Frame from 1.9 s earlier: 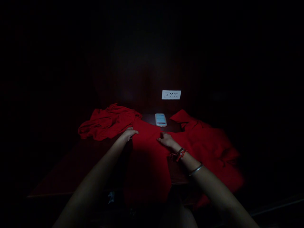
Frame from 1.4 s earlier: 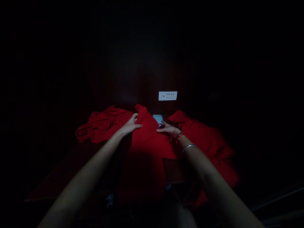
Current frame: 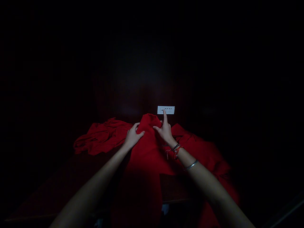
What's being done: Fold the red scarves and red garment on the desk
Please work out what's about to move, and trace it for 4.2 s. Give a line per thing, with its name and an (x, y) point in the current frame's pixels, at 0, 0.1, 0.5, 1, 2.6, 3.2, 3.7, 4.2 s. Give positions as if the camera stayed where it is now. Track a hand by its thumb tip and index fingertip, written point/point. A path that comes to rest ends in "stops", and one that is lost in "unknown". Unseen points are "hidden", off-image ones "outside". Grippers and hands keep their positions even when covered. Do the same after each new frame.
red fringed scarf: (146, 152) (146, 152) (142, 156) (149, 154) (155, 124) (188, 146) (189, 150) hidden
left hand: (144, 132)/(142, 124) (143, 131)/(141, 123) (143, 133)/(138, 124) (134, 127)/(133, 125) (115, 89)/(115, 85) (148, 144)/(145, 139) (141, 140)/(142, 132) unknown
right hand: (154, 127)/(165, 111) (153, 129)/(165, 114) (147, 136)/(156, 122) (155, 127)/(165, 111) (183, 78)/(188, 71) (214, 95)/(232, 81) (194, 109)/(209, 96) unknown

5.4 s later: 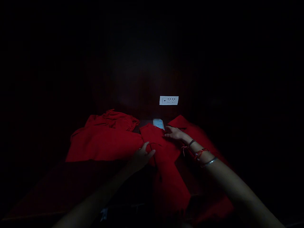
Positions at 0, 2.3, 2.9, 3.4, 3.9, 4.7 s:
red fringed scarf: (159, 149) (157, 149) (158, 152) (160, 159) (153, 163) (160, 159)
right hand: (164, 135)/(164, 126) (170, 136)/(168, 130) (171, 136)/(169, 131) (170, 182)/(169, 157) (159, 173)/(158, 158) (175, 161)/(175, 149)

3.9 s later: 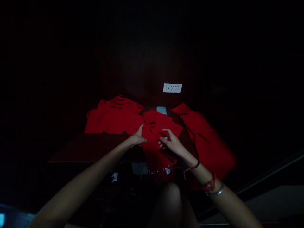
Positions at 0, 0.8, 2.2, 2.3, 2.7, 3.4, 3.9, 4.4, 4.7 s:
red fringed scarf: (154, 136) (160, 133) (159, 128) (158, 127) (162, 128) (163, 130) (165, 130) (164, 130) (161, 134)
left hand: (148, 138)/(142, 125) (147, 134)/(149, 125) (146, 122)/(141, 115) (144, 124)/(142, 116) (150, 123)/(144, 117) (156, 129)/(149, 121) (156, 126)/(147, 118) (152, 125)/(148, 116) (148, 127)/(143, 118)
right hand: (159, 142)/(158, 132) (173, 134)/(174, 126) (164, 121)/(166, 117) (165, 120)/(166, 116) (177, 112)/(179, 107) (171, 124)/(174, 118) (177, 120)/(180, 114) (176, 127)/(177, 119) (154, 126)/(159, 120)

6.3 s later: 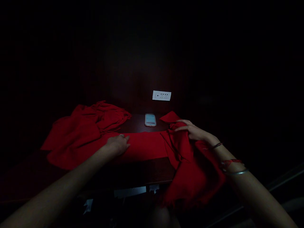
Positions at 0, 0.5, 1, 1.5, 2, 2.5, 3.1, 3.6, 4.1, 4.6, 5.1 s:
red fringed scarf: (169, 144) (172, 143) (172, 144) (171, 142) (171, 144) (143, 146) (150, 141) (156, 142) (157, 146) (159, 145) (159, 148)
left hand: (128, 144)/(127, 139) (139, 147)/(141, 139) (157, 146)/(156, 137) (146, 145)/(148, 137) (148, 129)/(147, 125) (117, 128)/(119, 125) (144, 137)/(141, 127) (153, 144)/(149, 140) (145, 146)/(149, 145) (145, 150)/(149, 146) (147, 152)/(150, 143)
right hand: (185, 135)/(177, 131) (186, 125)/(191, 118) (188, 144)/(188, 130) (192, 146)/(189, 135) (180, 123)/(185, 108) (141, 135)/(139, 127) (160, 132)/(164, 121) (168, 142)/(168, 136) (172, 152)/(172, 144) (179, 147)/(179, 140) (177, 148)/(172, 145)

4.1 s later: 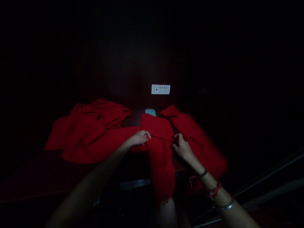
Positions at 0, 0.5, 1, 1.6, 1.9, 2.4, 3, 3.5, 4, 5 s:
left hand: (146, 140)/(150, 139) (146, 144)/(151, 140) (149, 146)/(151, 138) (154, 153)/(156, 156) (153, 154)/(145, 154) (150, 165)/(152, 150) (150, 153)/(156, 149) (145, 158)/(140, 169) (155, 151)/(159, 143) (154, 152)/(163, 152)
right hand: (173, 145)/(173, 137) (180, 140)/(179, 133) (179, 141)/(173, 138) (177, 140)/(172, 138) (175, 140)/(171, 139) (176, 149)/(173, 140) (180, 144)/(173, 142) (180, 145)/(174, 140) (180, 148)/(172, 144) (169, 142)/(166, 137)

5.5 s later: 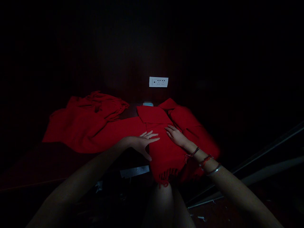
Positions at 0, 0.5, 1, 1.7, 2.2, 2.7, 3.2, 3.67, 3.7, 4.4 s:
red fringed scarf: (160, 133) (159, 132) (157, 133) (154, 131) (155, 130) (154, 129) (155, 130) (154, 135) stops
left hand: (148, 163)/(160, 139) (150, 129)/(153, 124) (147, 134)/(149, 126) (144, 126)/(141, 120) (143, 127)/(143, 122) (140, 122)/(141, 120) (145, 130)/(140, 123) (145, 140)/(140, 130) (144, 140)/(140, 131) (112, 149)/(111, 138)
right hand: (167, 132)/(165, 128) (169, 134)/(165, 131) (163, 131)/(162, 129) (156, 109)/(156, 110) (157, 108)/(158, 107) (157, 111)/(156, 111) (152, 111)/(153, 106) (147, 126)/(144, 121) stops

